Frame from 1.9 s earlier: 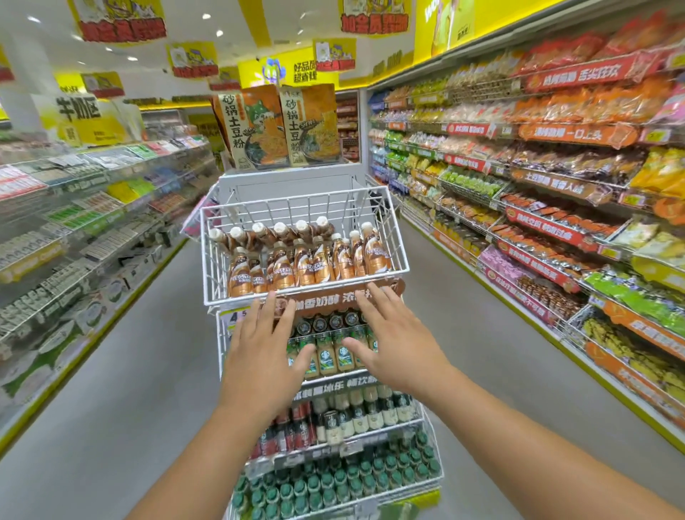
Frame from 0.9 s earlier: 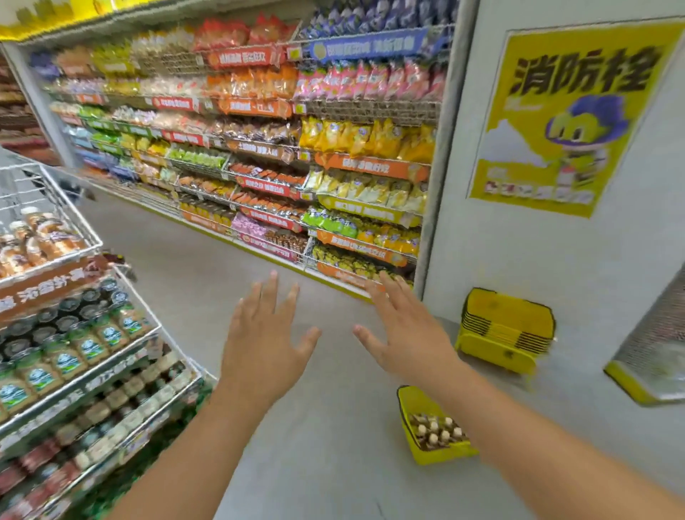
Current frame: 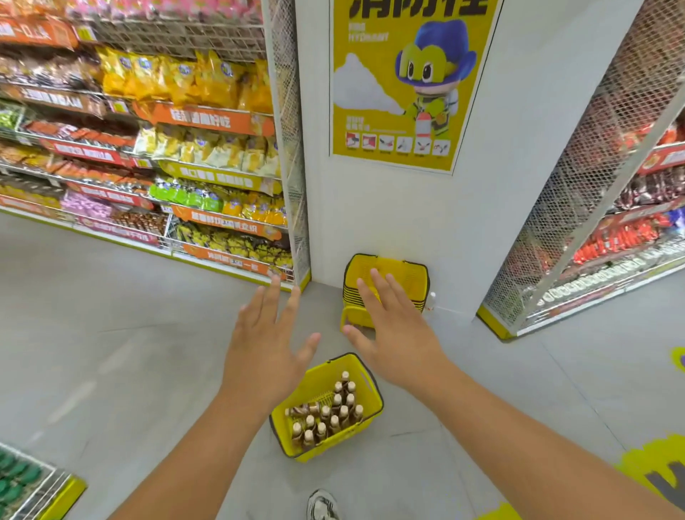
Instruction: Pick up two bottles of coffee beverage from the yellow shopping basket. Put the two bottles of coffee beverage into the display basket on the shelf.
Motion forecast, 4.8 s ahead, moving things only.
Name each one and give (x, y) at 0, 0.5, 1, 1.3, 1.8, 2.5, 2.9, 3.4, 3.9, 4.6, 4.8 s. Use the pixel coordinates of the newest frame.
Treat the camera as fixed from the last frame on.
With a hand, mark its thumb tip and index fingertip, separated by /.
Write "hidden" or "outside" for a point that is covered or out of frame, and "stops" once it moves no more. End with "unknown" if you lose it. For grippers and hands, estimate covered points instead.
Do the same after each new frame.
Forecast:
Nescafe coffee bottle: (338, 392) (338, 392) (338, 392) (338, 392) (338, 392) (337, 386) (334, 360) (330, 278) (315, 201) (312, 151) (295, 157)
Nescafe coffee bottle: (351, 390) (351, 390) (351, 390) (351, 390) (351, 390) (350, 385) (350, 356) (351, 281) (347, 195) (358, 140) (341, 139)
left hand: (317, 332)/(294, 289) (314, 280)/(299, 260) (336, 338)/(322, 323) (340, 370)/(329, 355) (346, 386)/(335, 371) (340, 383)/(337, 378) (338, 357)/(332, 351) (334, 277)/(329, 266) (313, 189)/(310, 175) (309, 131)/(303, 115) (289, 132)/(281, 117)
right hand: (345, 322)/(362, 274) (333, 282)/(340, 262) (344, 341)/(346, 324) (349, 367)/(351, 351) (347, 384)/(350, 369) (350, 385)/(347, 385) (348, 354)/(350, 351) (348, 284)/(348, 272) (344, 190)/(343, 176) (347, 129)/(343, 113) (327, 128)/(322, 114)

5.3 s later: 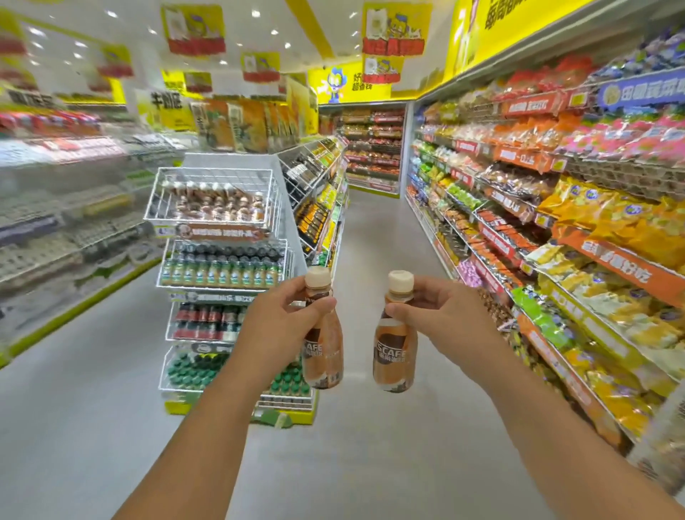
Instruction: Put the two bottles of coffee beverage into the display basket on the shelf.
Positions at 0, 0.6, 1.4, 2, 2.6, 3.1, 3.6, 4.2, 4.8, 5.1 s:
Nescafe coffee bottle: (321, 331) (123, 257) (154, 201) (177, 193) (192, 211) (193, 213) (196, 217) (196, 218) (194, 211) (194, 211)
Nescafe coffee bottle: (396, 333) (184, 258) (199, 205) (219, 198) (237, 210) (239, 215) (243, 212) (248, 216) (244, 206) (244, 206)
left hand: (323, 295)/(321, 278) (128, 227)/(128, 220) (159, 183)/(157, 181) (182, 181)/(179, 180) (196, 195)/(192, 196) (200, 199)/(193, 202) (201, 203)/(194, 206) (199, 207)/(194, 203) (200, 212)/(197, 203) (202, 209)/(199, 201)
right hand: (380, 308)/(380, 288) (180, 238)/(182, 228) (196, 194)/(198, 189) (214, 185)/(225, 184) (233, 194)/(243, 195) (234, 199)/(243, 203) (238, 196)/(245, 201) (244, 200)/(251, 202) (233, 204)/(244, 191) (228, 209)/(240, 198)

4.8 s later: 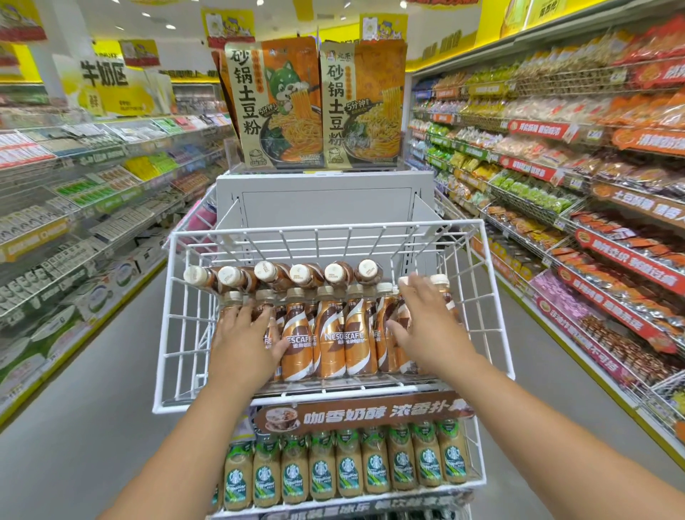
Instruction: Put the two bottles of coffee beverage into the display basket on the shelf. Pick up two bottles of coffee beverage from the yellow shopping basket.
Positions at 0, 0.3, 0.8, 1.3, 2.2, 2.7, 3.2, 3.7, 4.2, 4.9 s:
left hand: (287, 337)/(267, 305) (305, 341)/(281, 308) (318, 358)/(286, 318) (252, 417)/(239, 348) outside unknown
right hand: (388, 318)/(402, 276) (387, 341)/(397, 296) (385, 358)/(394, 309) (327, 429)/(357, 353) outside unknown

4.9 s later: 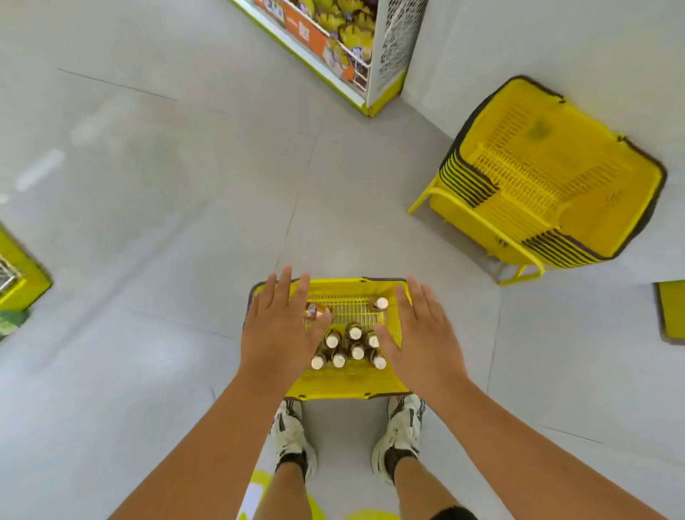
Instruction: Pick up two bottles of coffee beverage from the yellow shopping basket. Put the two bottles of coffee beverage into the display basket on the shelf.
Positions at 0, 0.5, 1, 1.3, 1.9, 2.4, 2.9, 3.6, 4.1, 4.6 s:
Nescafe coffee bottle: (311, 311) (311, 311) (310, 310) (311, 312) (306, 308) (275, 280) hidden hidden hidden hidden
left hand: (328, 311)/(304, 276) (319, 319)/(302, 297) (312, 303)/(298, 307) (309, 296)/(303, 309) (311, 300)/(304, 309) (292, 288)/(279, 277) unknown
right hand: (381, 321)/(401, 286) (364, 315)/(385, 290) (373, 310)/(381, 291) (372, 307)/(379, 296) (369, 307)/(375, 297) (363, 303)/(375, 282) unknown

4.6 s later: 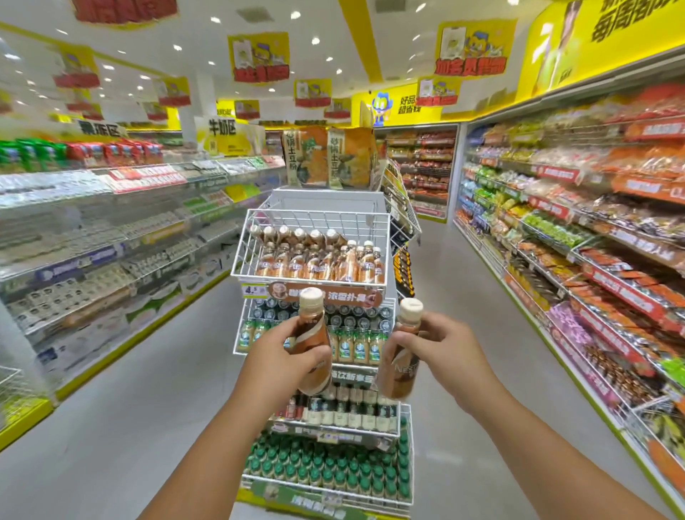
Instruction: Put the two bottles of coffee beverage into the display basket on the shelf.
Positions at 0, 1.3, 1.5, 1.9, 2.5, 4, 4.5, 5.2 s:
Nescafe coffee bottle: (312, 344) (303, 233) (303, 228) (306, 225) (303, 227) (318, 232) (350, 213) (364, 230)
Nescafe coffee bottle: (400, 351) (347, 226) (346, 217) (349, 221) (351, 234) hidden (348, 237) (348, 237)
left hand: (328, 346)/(316, 317) (309, 234)/(305, 224) (310, 232)/(308, 222) (312, 231)/(310, 221) (311, 231)/(308, 222) (316, 241)/(311, 219) (318, 251)/(312, 236) (318, 250)/(312, 233)
right hand: (396, 335)/(395, 326) (346, 221)/(346, 216) (346, 215)/(346, 207) (347, 224)/(348, 214) (347, 235)/(352, 229) (314, 225)/(318, 224) (348, 204)/(350, 202) (362, 232)/(361, 226)

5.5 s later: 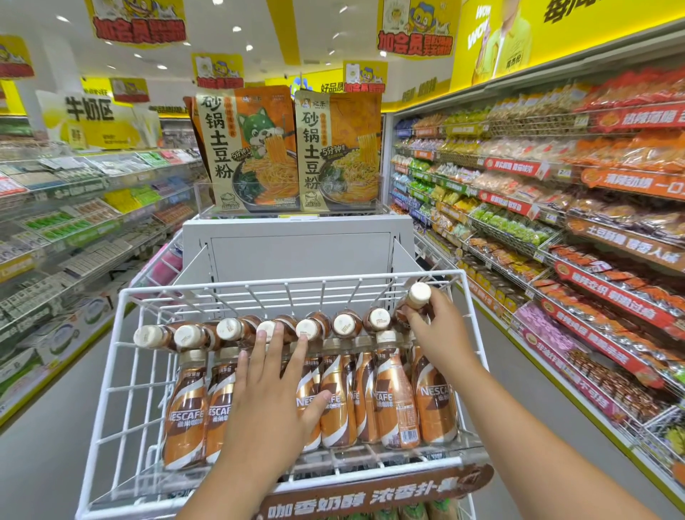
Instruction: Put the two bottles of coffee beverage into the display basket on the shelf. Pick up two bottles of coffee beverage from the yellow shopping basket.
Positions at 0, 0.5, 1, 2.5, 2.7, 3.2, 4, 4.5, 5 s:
Nescafe coffee bottle: (412, 306) (414, 315) (414, 316) (475, 391) (475, 391) (475, 391) hidden hidden hidden
left hand: (329, 385)/(301, 333) (327, 388)/(302, 330) (320, 385)/(302, 331) outside unknown
right hand: (406, 309)/(407, 296) (405, 318)/(410, 306) (402, 325)/(411, 306) outside unknown

